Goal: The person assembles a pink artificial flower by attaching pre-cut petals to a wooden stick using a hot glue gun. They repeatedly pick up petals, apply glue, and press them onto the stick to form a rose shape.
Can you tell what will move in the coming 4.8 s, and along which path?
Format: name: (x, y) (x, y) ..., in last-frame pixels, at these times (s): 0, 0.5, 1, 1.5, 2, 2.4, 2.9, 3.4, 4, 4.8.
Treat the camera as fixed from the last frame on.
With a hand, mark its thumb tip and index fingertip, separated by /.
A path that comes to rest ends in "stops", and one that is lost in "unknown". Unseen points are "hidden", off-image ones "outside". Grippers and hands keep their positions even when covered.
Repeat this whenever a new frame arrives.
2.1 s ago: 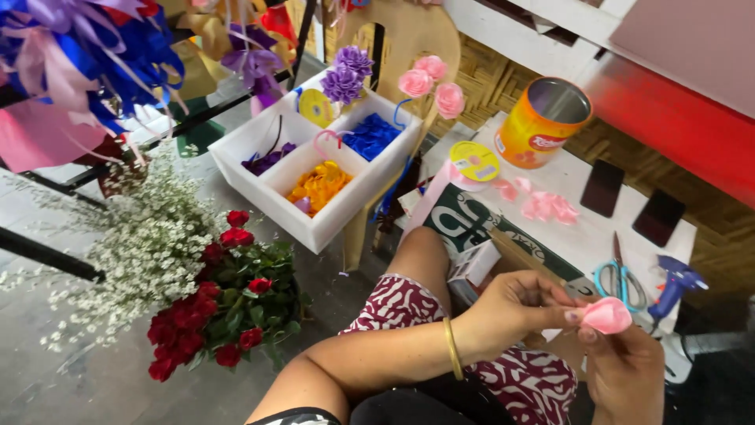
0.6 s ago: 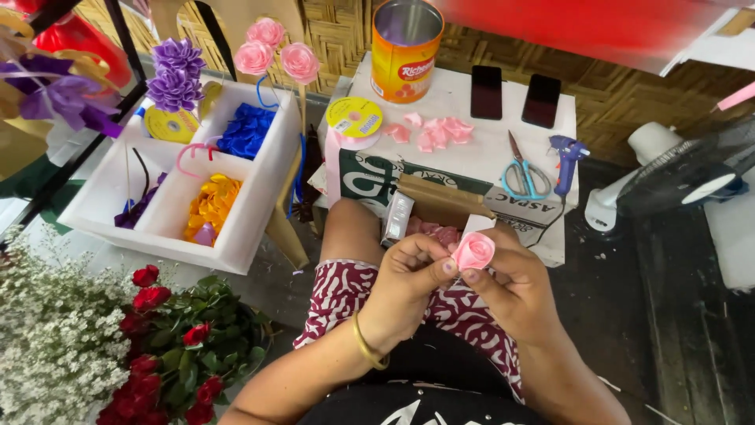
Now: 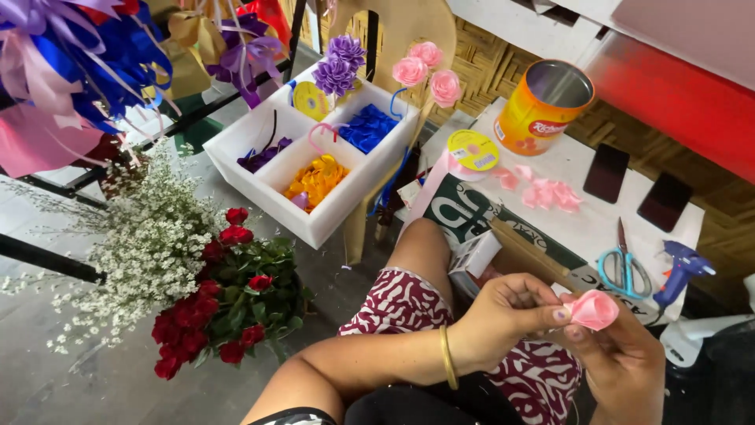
pink ribbon rose on a wooden stick: (593, 311) (590, 320) (581, 324) (580, 326) (577, 325) (577, 324) (572, 319) (564, 306) (546, 304) (546, 314)
left hand: (563, 315)/(558, 306) (558, 323)/(553, 307) (552, 330)/(558, 311) (552, 331)/(558, 312) (550, 330)/(555, 313) (551, 329)/(556, 312) (545, 322)/(549, 307) (553, 331)/(551, 324) (550, 331)/(550, 320) (543, 339)/(540, 335)
right hand: (568, 325)/(575, 297) (566, 329)/(568, 310) (557, 338)/(558, 324) (557, 339)/(558, 329) (553, 338)/(553, 327) (555, 338)/(555, 327) (551, 334)/(557, 319) (544, 342)/(560, 291) (518, 341)/(528, 357) (509, 353)/(498, 344)

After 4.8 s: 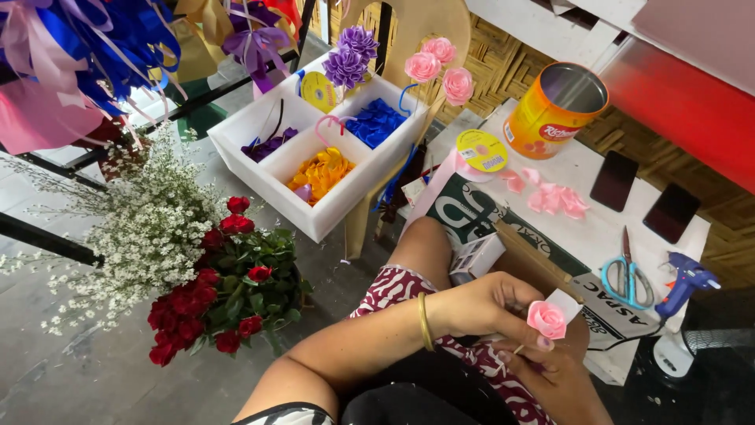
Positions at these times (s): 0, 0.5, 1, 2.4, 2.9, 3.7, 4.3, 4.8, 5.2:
pink ribbon rose on a wooden stick: (546, 320) (541, 321) (551, 350) (512, 285) (487, 276) (530, 294) (551, 285) (554, 289) (556, 290)
blue hot glue gun: (685, 280) (685, 280) (685, 280) (685, 280) (685, 280) (689, 278) (707, 339) (680, 340) (686, 335)
pink ribbon petal: hidden hidden (541, 202) (541, 202) (543, 218) (578, 286) (593, 259) stops
left hand: (544, 346)/(541, 342) (544, 351)/(558, 331) (555, 381)/(575, 360) (489, 226)/(523, 266) (502, 250)/(514, 264) (564, 286)/(563, 289) (575, 266)/(573, 275) stops
right hand: (505, 356)/(495, 347) (510, 352)/(522, 371) (505, 366)/(509, 370) (555, 233)/(555, 232) (547, 223)/(546, 225) (676, 286)/(686, 297) (664, 344)/(665, 336) (634, 352)/(635, 348) (636, 351)/(637, 354)

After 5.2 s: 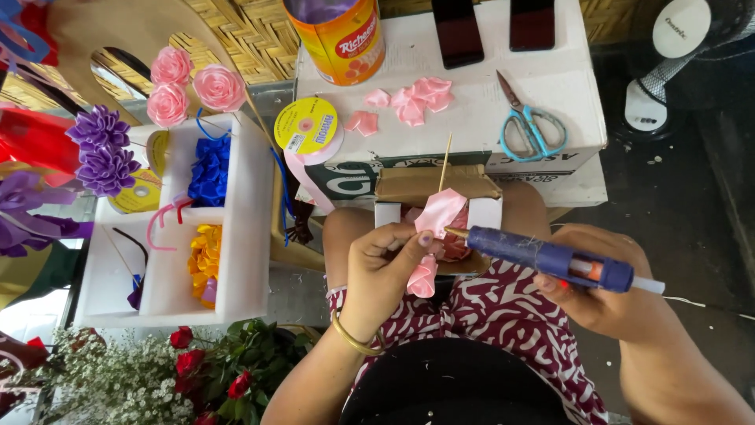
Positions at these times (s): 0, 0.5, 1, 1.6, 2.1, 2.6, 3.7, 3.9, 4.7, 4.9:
pink ribbon rose on a wooden stick: (422, 276) (422, 280) (418, 287) (415, 301) (425, 286) (424, 275) (442, 297) (439, 287) (437, 259) (438, 258)
blue hot glue gun: (554, 259) (566, 241) (615, 107) (567, 95) stops
pink ribbon petal: (440, 213) (437, 215) (440, 227) (448, 248) (477, 221) (503, 250) (458, 301) (455, 279) (448, 255) (448, 255)
left hand: (428, 238)/(435, 242) (429, 242)/(436, 247) (427, 248)/(435, 258) (437, 263)/(440, 274) (432, 261)/(441, 253) (431, 287)/(435, 245) (456, 310)/(451, 268) (443, 291)/(444, 256) (442, 252)/(441, 241) (443, 247)/(440, 240)
right hand: (538, 278)/(548, 266) (547, 263)/(559, 247) (593, 123)/(582, 137) (593, 91)/(620, 65) (497, 229)/(494, 222) (529, 261)/(539, 262) (488, 307)/(493, 304) (497, 302)/(477, 258) (470, 265)/(463, 269) (464, 264)/(459, 270)

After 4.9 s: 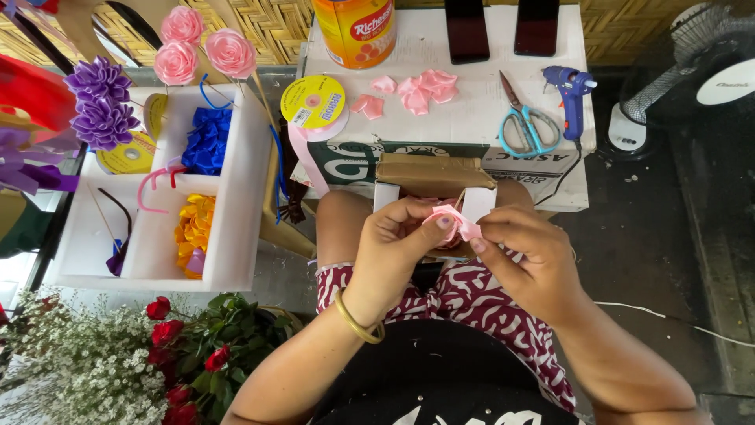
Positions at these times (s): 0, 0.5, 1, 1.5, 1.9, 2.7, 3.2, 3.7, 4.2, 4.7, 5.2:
pink ribbon rose on a wooden stick: (446, 228) (451, 227) (459, 230) (474, 244) (490, 250) (489, 263) (489, 264) (483, 267) (443, 228) (440, 250) (392, 229)
pink ribbon petal: (459, 222) (461, 223) (469, 228) (484, 241) hidden hidden hidden hidden hidden hidden hidden
left hand: (452, 217)/(448, 213) (462, 216)/(451, 218) (468, 221)/(458, 225) (480, 240)/(447, 211) (470, 244)/(454, 211) (453, 260)/(449, 226) (453, 259)/(451, 226) (466, 270)/(457, 220) (445, 233)/(448, 200) (423, 197)/(477, 224) (392, 200)/(415, 208)
right hand: (471, 234)/(465, 241) (467, 237)/(470, 236) (467, 237)/(476, 228) (460, 261)/(462, 235) (469, 267)/(472, 252) (471, 275)/(472, 264) (470, 279)/(468, 268) (467, 282)/(465, 268) (465, 239)/(459, 217) (450, 254)/(439, 224) (420, 208)/(423, 192)

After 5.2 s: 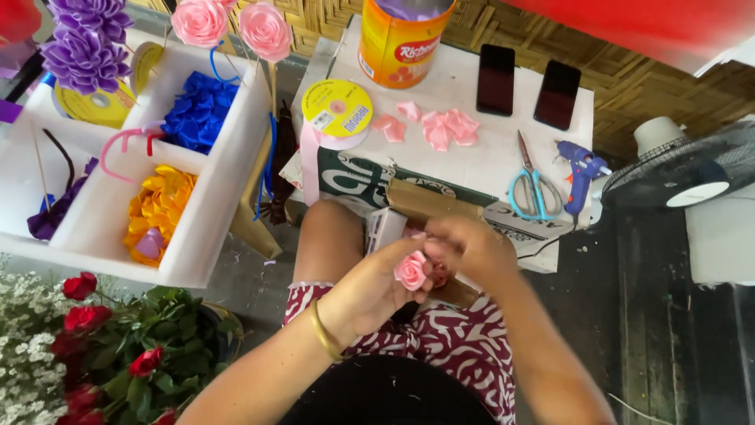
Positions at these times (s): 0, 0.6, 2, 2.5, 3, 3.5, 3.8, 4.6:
pink ribbon rose on a wooden stick: (413, 270) (387, 251) (418, 265) (419, 267) (416, 266) (414, 267) (414, 266) (424, 279)
blue hot glue gun: (582, 170) (582, 170) (609, 237) (557, 315) (559, 309) (569, 293) (566, 275) (583, 168)
pink ribbon petal: (436, 138) (442, 164) (468, 251) (467, 250) (462, 250) (461, 250) (463, 250) (470, 277)
left hand: (421, 241)/(441, 254) (405, 239)/(405, 241) (454, 263)/(453, 264) (451, 266)/(454, 267) (448, 265)/(451, 271) (447, 265)/(450, 270) (449, 263)/(450, 267) (456, 284)/(454, 285)
right hand: (428, 246)/(432, 230) (444, 185)/(445, 175) (587, 242)/(572, 230) (544, 329)/(550, 334) (546, 322)/(557, 331) (557, 310)/(560, 302) (549, 293)/(551, 292) (564, 201)/(581, 190)

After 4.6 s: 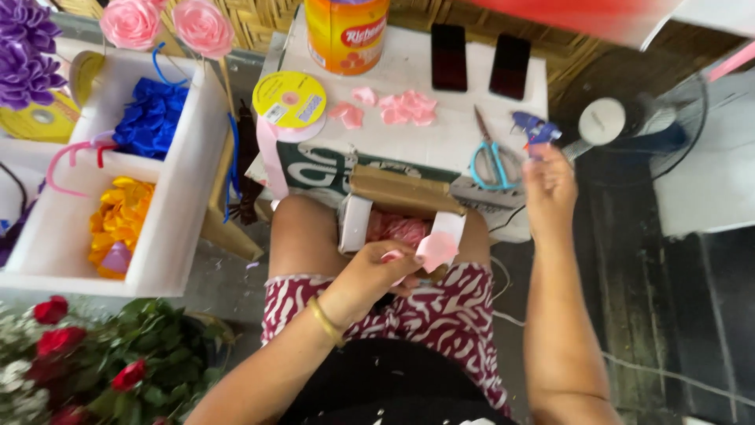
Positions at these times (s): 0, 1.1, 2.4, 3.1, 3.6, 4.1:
pink ribbon rose on a wooden stick: (393, 257) (432, 309) (448, 322) (429, 277) (434, 267) (439, 272)
blue hot glue gun: (537, 132) (559, 149) stops
pink ribbon petal: (436, 249) (495, 284) (469, 318) (456, 271) stops
left hand: (424, 258)/(424, 259) (431, 318)/(442, 281) (449, 329)/(465, 280) (438, 280)/(436, 259) (437, 268)/(426, 264) (442, 273)/(428, 269)
right hand: (523, 167)/(537, 154) (486, 287)/(498, 293) (480, 322)/(475, 312) (467, 288)/(462, 285) (456, 286)/(448, 280) (448, 287)/(454, 276)

